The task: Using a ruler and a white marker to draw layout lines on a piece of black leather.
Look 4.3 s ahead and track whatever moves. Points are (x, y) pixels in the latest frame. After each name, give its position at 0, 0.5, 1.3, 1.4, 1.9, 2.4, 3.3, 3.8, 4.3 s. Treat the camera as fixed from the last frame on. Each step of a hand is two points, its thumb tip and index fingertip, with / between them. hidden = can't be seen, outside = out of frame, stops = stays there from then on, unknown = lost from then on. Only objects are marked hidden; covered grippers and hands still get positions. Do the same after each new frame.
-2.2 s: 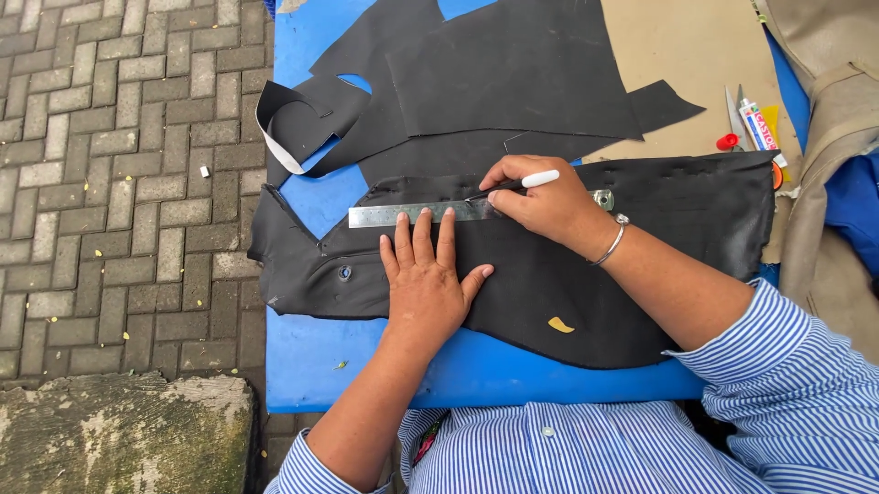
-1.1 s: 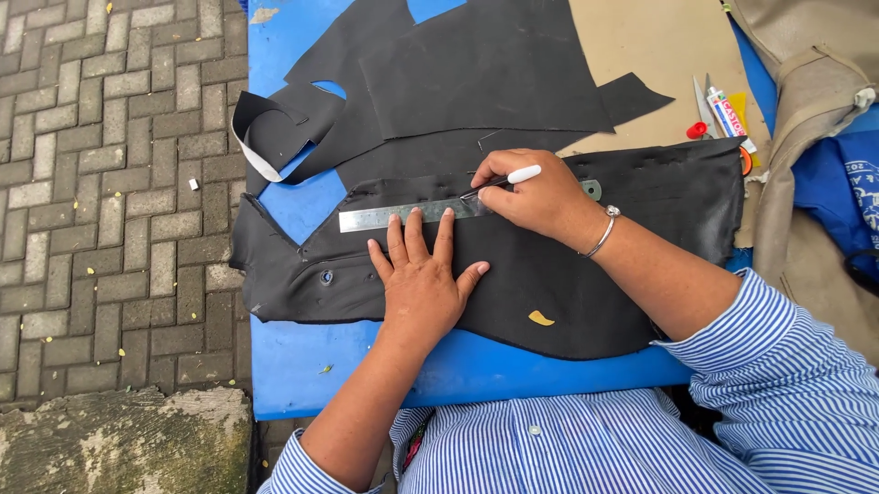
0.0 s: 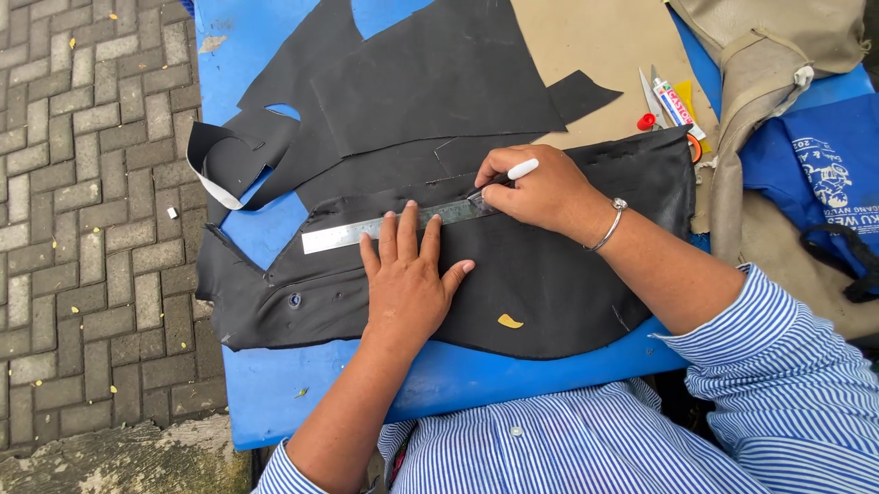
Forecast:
steel ruler: (433, 215) (434, 216) (450, 215) (457, 214) (465, 207) (463, 208) (499, 202) (511, 199) (516, 199)
black marker pen with white cap: (501, 178) (543, 170) (563, 163) (562, 162) (561, 164) (584, 159) (632, 150) (633, 151) (683, 144)
left hand: (471, 263)/(436, 220) (483, 263)/(447, 216) (510, 265)/(467, 214) (519, 264)/(476, 211) (526, 260)/(485, 208) (526, 261)/(486, 208) (561, 259)/(519, 203) (576, 253)/(533, 200) (577, 255)/(534, 202)
right hand: (487, 189)/(483, 186) (522, 180)/(517, 176) (546, 171)/(539, 171) (547, 171)/(540, 173) (547, 171)/(543, 175) (564, 167)/(558, 168) (614, 160)/(604, 159) (614, 161)/(603, 160) (660, 149)/(653, 146)

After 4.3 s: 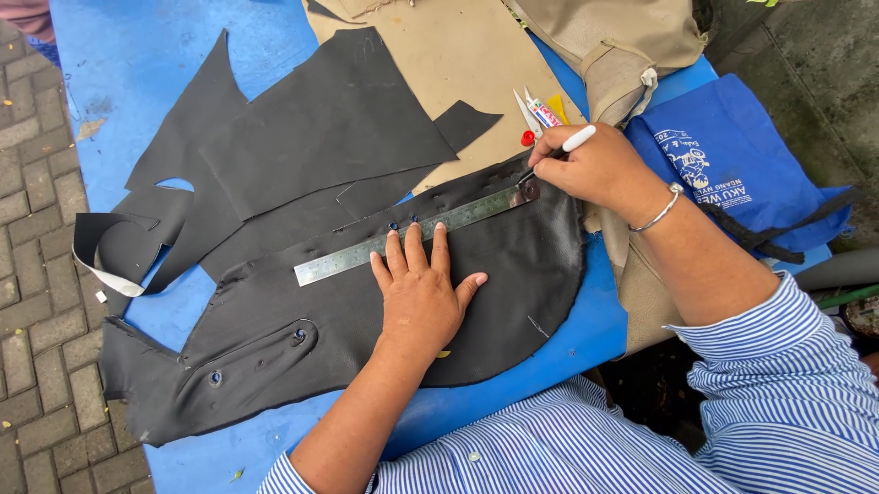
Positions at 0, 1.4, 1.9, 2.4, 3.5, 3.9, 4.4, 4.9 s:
steel ruler: (419, 232) (421, 230) (331, 264) (306, 268) (310, 267) (311, 266) (317, 264) (327, 261)
black marker pen with white cap: (556, 155) (574, 147) (420, 211) (264, 247) (267, 254) (309, 238) (318, 236) (329, 235)
left hand: (485, 274)/(439, 230) (494, 281)/(443, 229) (398, 306)/(351, 256) (346, 323)/(295, 285) (348, 325)/(300, 285) (348, 322)/(302, 283) (356, 319)/(309, 281) (362, 313)/(318, 276)
right hand: (537, 164)/(532, 161) (548, 159)/(541, 145) (393, 225)/(385, 211) (247, 267)/(237, 259) (255, 269)/(251, 261) (302, 253)/(298, 245) (313, 245)/(311, 242) (322, 241)/(322, 240)

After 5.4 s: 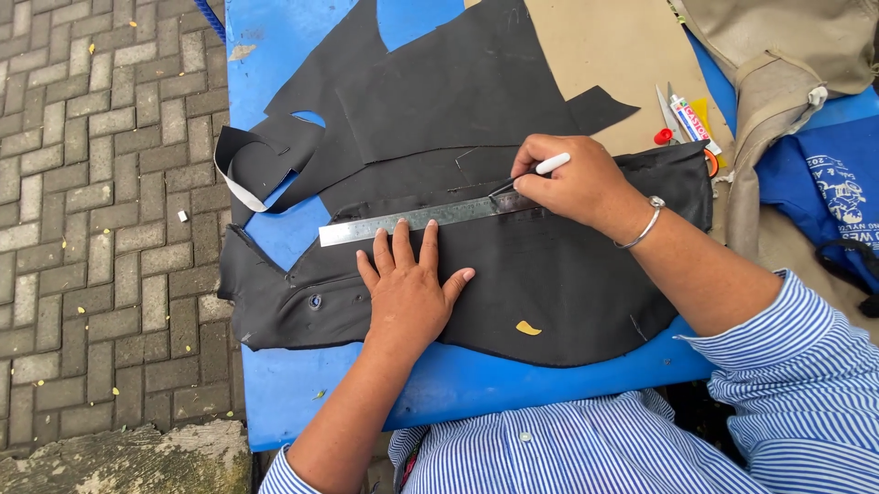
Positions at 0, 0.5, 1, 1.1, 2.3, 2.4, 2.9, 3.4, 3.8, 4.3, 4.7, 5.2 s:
steel ruler: (449, 213) (454, 212) (460, 211) (459, 210) (455, 211) (455, 211) (485, 207) (496, 202) (497, 203) (499, 202) (519, 199) (527, 196)
black marker pen with white cap: (530, 174) (538, 173) (540, 170) (538, 171) (597, 151) (597, 152) (590, 152) (590, 157) (633, 149) (653, 178) (695, 173) (734, 167)
left hand: (470, 270)/(430, 227) (481, 267)/(435, 225) (498, 251)/(448, 215) (499, 248)/(456, 207) (538, 253)/(502, 202) (539, 253)/(503, 203) (575, 255)/(536, 202) (586, 247)/(548, 194) (588, 247)/(553, 193) (597, 252)/(556, 198) (617, 250)/(575, 196) (628, 250)/(586, 193)
right hand: (521, 180)/(520, 177) (532, 177)/(531, 177) (534, 176)/(535, 178) (532, 175)/(534, 177) (585, 156)/(588, 155) (584, 156)/(588, 156) (577, 158)/(582, 156) (576, 160)/(582, 159) (616, 156)/(622, 153) (636, 177)/(640, 171) (675, 171)/(680, 166) (711, 163)/(714, 157)

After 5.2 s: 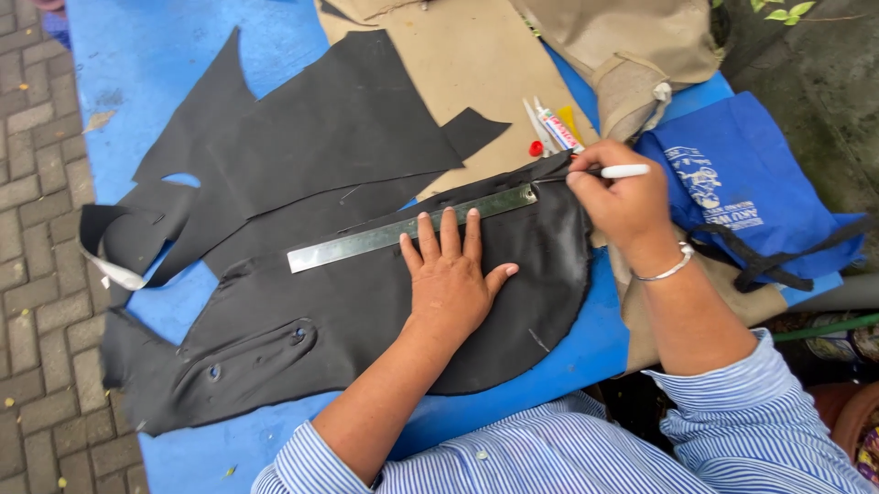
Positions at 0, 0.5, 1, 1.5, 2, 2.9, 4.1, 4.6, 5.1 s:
steel ruler: (413, 228) (350, 268) (324, 317) (319, 323) (322, 323) (326, 320) (332, 319) stops
black marker pen with white cap: (593, 174) (500, 228) (290, 294) (234, 323) (232, 330) (377, 287) (466, 263) stops
left hand: (516, 267)/(472, 215) (437, 305)/(393, 251) (402, 353)/(363, 305) (362, 369)/(315, 324) (361, 369)/(314, 331) (364, 368)/(322, 330) (376, 358)/(352, 318) (395, 355)/(362, 316) (391, 353)/(357, 312)
right hand: (573, 173)/(575, 167) (482, 228)/(473, 212) (279, 307)/(267, 296) (231, 330)/(216, 319) (229, 338)/(219, 329) (369, 287)/(371, 286) (445, 266)/(440, 264) (456, 258)/(452, 251) (454, 268)/(446, 264)

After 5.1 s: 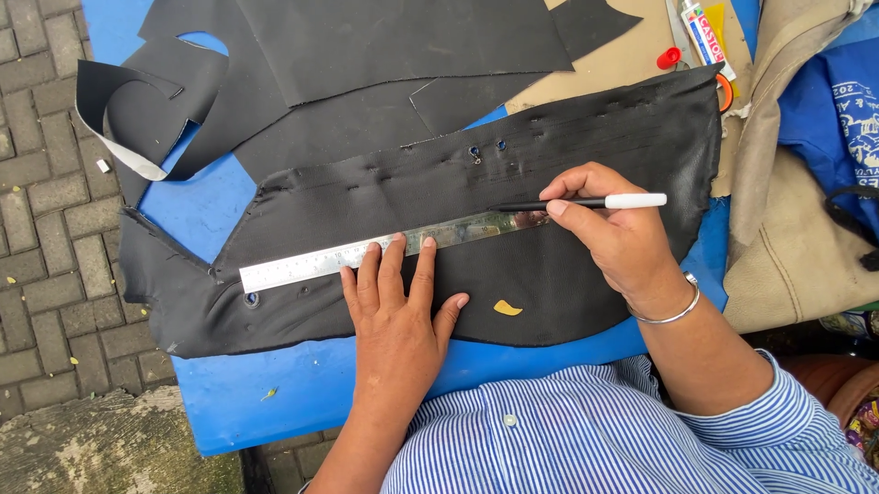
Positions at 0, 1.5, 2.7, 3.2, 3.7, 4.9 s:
steel ruler: (402, 243) (424, 238) (504, 219) (516, 216) stops
black marker pen with white cap: (578, 203) (545, 261) (654, 200) (614, 181) (593, 180) (745, 158)
left hand: (463, 293)/(427, 242) (487, 291)/(449, 234) (544, 298)/(517, 230) (558, 292)/(513, 223) stops
right hand: (555, 204)/(545, 198) (528, 289)/(524, 243) (652, 195)/(632, 188) (581, 188)/(563, 178) (562, 189)/(553, 176) (708, 158)/(701, 158)

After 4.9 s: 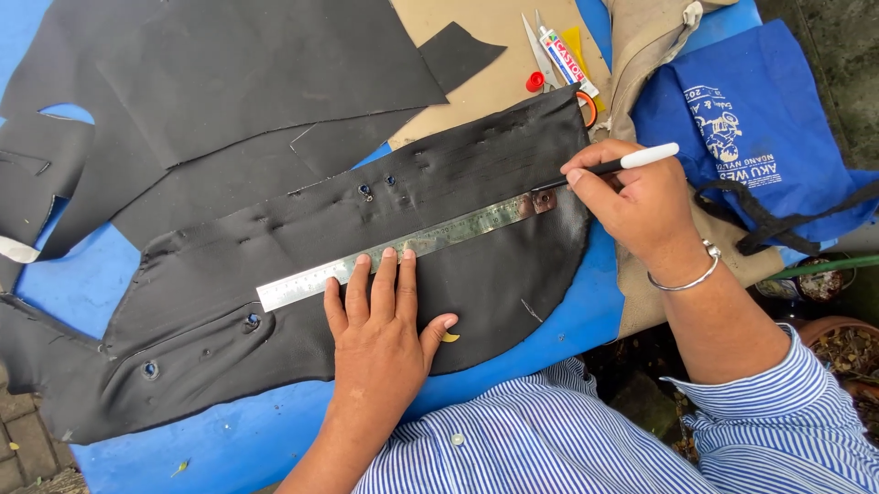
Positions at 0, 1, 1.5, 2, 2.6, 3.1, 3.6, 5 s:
steel ruler: (409, 247) (313, 304) (280, 325) (281, 326) (286, 322) (292, 320) (295, 320) (326, 309)
black marker pen with white cap: (604, 167) (378, 328) (282, 349) (163, 330) (171, 339) (235, 324) (302, 310) (440, 311)
left hand: (455, 314)/(405, 253) (354, 374)/(301, 315) (317, 395)/(264, 339) (319, 397)/(271, 340) (321, 391)/(277, 340) (330, 388)/(277, 334) (330, 387)/(281, 331) (369, 375)/(312, 319)
right hand: (573, 171)/(569, 171) (373, 346)/(344, 312) (256, 356)/(228, 323) (144, 347)/(132, 334) (157, 354)/(149, 345) (217, 339)/(216, 329) (286, 319)/(283, 313) (433, 324)/(413, 300)

